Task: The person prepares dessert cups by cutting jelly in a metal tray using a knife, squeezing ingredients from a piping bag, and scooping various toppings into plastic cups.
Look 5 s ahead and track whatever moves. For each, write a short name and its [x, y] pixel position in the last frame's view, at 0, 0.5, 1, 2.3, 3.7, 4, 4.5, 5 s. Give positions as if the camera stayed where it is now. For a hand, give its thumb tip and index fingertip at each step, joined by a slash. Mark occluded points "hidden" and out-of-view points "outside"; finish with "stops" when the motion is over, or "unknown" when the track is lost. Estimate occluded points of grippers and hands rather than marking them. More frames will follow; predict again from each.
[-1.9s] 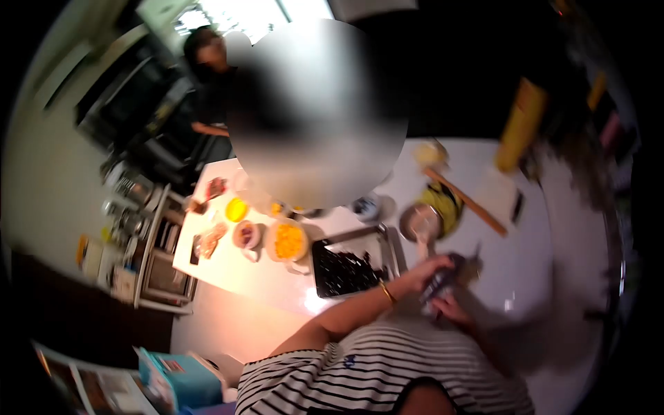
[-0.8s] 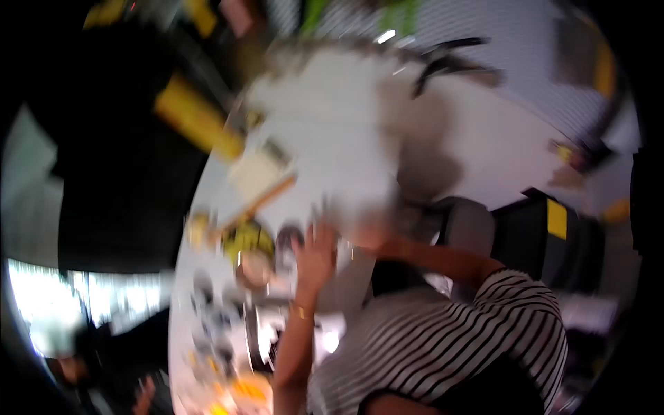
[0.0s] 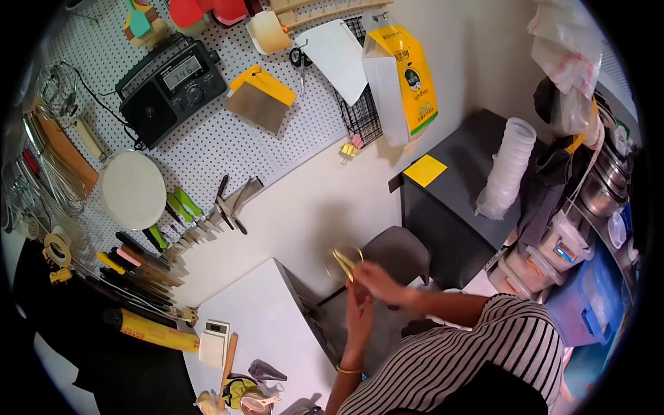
gold-handled scissors: [348, 270] [301, 72] [340, 371] [236, 386] [224, 390] [228, 390] [264, 393] [316, 344]
left hand: [367, 297]/[362, 288] [369, 292]/[366, 286] [346, 378]/[338, 365] [236, 383]/[235, 389] [216, 392]/[219, 387] [221, 393]/[223, 389] [260, 386]/[253, 386] [321, 353]/[313, 341]
right hand: [354, 270]/[353, 279] [309, 89]/[306, 100] [346, 371]/[354, 365] [228, 384]/[230, 390] [222, 381]/[229, 388] [226, 386]/[233, 391] [245, 362]/[247, 364] [360, 357]/[360, 349]

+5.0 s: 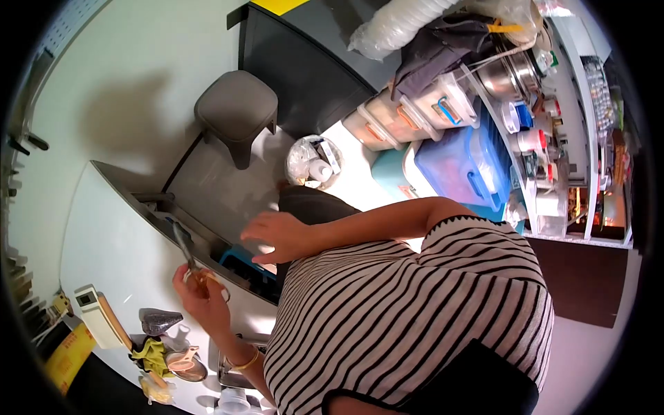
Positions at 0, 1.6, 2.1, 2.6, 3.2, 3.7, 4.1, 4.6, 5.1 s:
plastic jug of mango cubes: [322, 394] [322, 394] [322, 394] [322, 394] [322, 394] [327, 401] [201, 362] [166, 380] [203, 406]
black-handled knife: [238, 351] [238, 351] [238, 351] [238, 351] [238, 351] [238, 351] [238, 351] [239, 373] [249, 412]
left hand: [208, 278]/[189, 265] [339, 397]/[331, 408] unknown

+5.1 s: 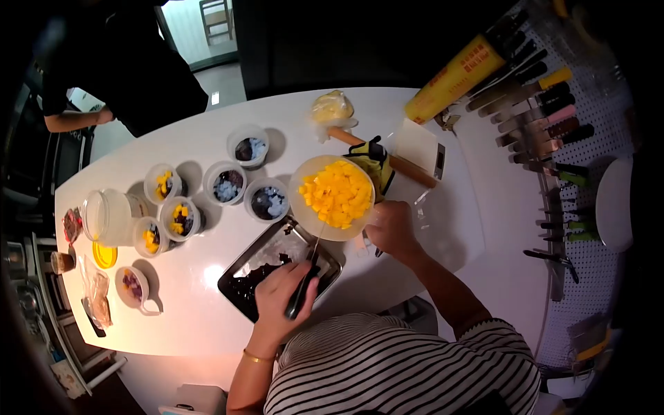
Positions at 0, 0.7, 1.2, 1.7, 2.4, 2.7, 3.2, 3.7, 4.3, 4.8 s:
plastic jug of mango cubes: [333, 197] [319, 196] [310, 193] [301, 194] stops
black-handled knife: [309, 273] [283, 258] [281, 256] [274, 260] [254, 263] [264, 267] [256, 267] [255, 259] [253, 262] [268, 266]
left hand: [313, 279]/[308, 266] [281, 272]/[276, 260] [280, 268]/[272, 257] [271, 273]/[264, 263] [254, 274]/[243, 266] [259, 274]/[249, 264] [253, 274]/[242, 262] [255, 270]/[244, 260] [252, 273]/[239, 263] [266, 268]/[255, 257]
right hand: [367, 224]/[380, 223] [356, 221]/[367, 222] [346, 217]/[355, 216] [339, 217]/[351, 216] [335, 208]/[345, 208] [337, 207]/[346, 207] [341, 208]/[351, 206] [336, 205]/[346, 204] [339, 210]/[350, 207] [342, 207]/[350, 204]

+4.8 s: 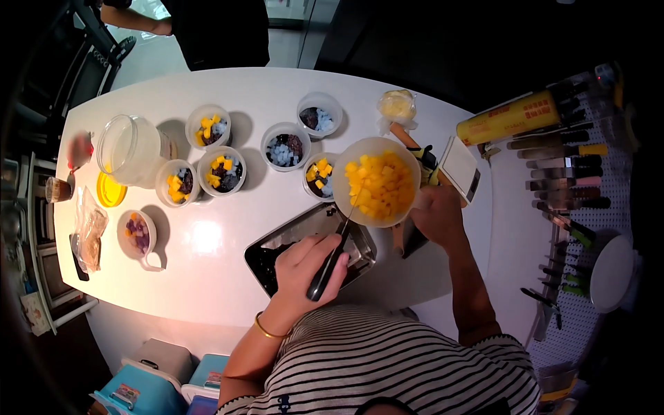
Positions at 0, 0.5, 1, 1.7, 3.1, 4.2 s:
plastic jug of mango cubes: [377, 182] [353, 161] [328, 157] [329, 140] [337, 136] [339, 140]
black-handled knife: [336, 249] [308, 222] [290, 218] [268, 204] [267, 200] [278, 198]
left hand: [343, 252]/[339, 239] [313, 231]/[309, 219] [296, 225]/[291, 213] [274, 216]/[267, 202] [272, 212]/[264, 199] [283, 213]/[276, 199]
right hand: [416, 208]/[423, 206] [395, 186]/[403, 189] [375, 178]/[384, 179] [372, 154]/[380, 160] [379, 159]/[385, 161] [377, 167]/[386, 167]

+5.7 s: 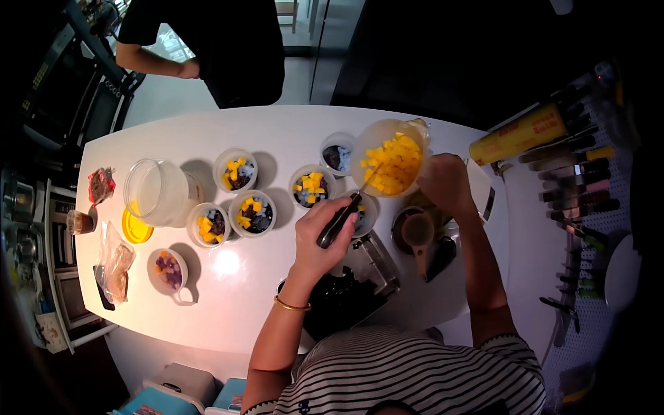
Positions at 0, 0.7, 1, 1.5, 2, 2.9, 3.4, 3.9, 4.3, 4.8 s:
plastic jug of mango cubes: [389, 158] [386, 141] [380, 147] [382, 144] [382, 143] [424, 172] [435, 270] [454, 317] [461, 287] [470, 270]
black-handled knife: [351, 205] [356, 197] [343, 185] [339, 190] [339, 192] [316, 220] [373, 274] [339, 346] [353, 366] [248, 337]
left hand: [353, 216]/[349, 204] [359, 205]/[353, 193] [347, 193]/[341, 182] [341, 201]/[335, 189] [341, 200]/[337, 186] [329, 215]/[324, 204] [382, 286]/[378, 274] [354, 357]/[348, 348] [363, 375]/[368, 372] [264, 356]/[263, 350]
right hand: [426, 178]/[433, 177] [416, 158]/[421, 158] [415, 163]/[420, 159] [412, 163]/[421, 158] [412, 165]/[418, 156] [445, 203]/[449, 197] [444, 301]/[450, 292] [443, 338]/[444, 334] [451, 307]/[451, 305] [450, 305]/[452, 304]

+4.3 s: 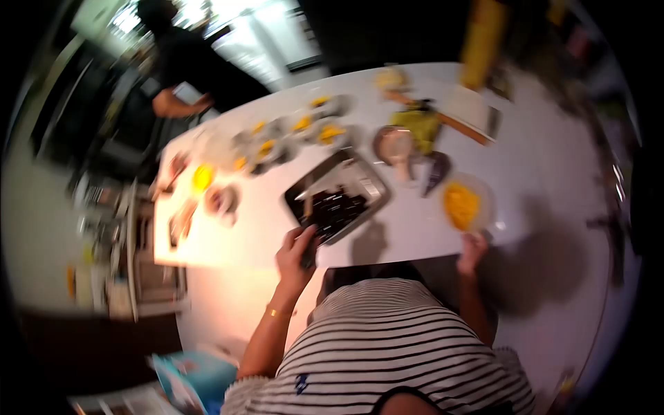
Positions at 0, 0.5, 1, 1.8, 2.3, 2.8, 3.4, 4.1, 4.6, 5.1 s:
plastic jug of mango cubes: [467, 203] [481, 191] stops
black-handled knife: [308, 226] [263, 235] [247, 206] stops
metal tray of black jelly: [337, 196] [337, 196] [340, 201] [332, 214] [321, 212] [273, 203] [166, 150] [200, 142] stops
left hand: [317, 240]/[314, 227] [273, 254]/[272, 248] [255, 230]/[257, 217] [234, 237]/[235, 227] [280, 230]/[282, 220] [243, 232]/[245, 220] [159, 176]/[161, 175] [192, 163]/[194, 160] [175, 182]/[175, 179] [170, 181]/[157, 186]
right hand: [466, 234]/[467, 232] [472, 239]/[476, 239] [346, 233]/[353, 227] [335, 247]/[334, 245] [333, 247]/[343, 234] [343, 254]/[346, 249] [304, 252]/[307, 253] [306, 249]/[311, 251] [314, 262]/[320, 264] [317, 273]/[323, 274]

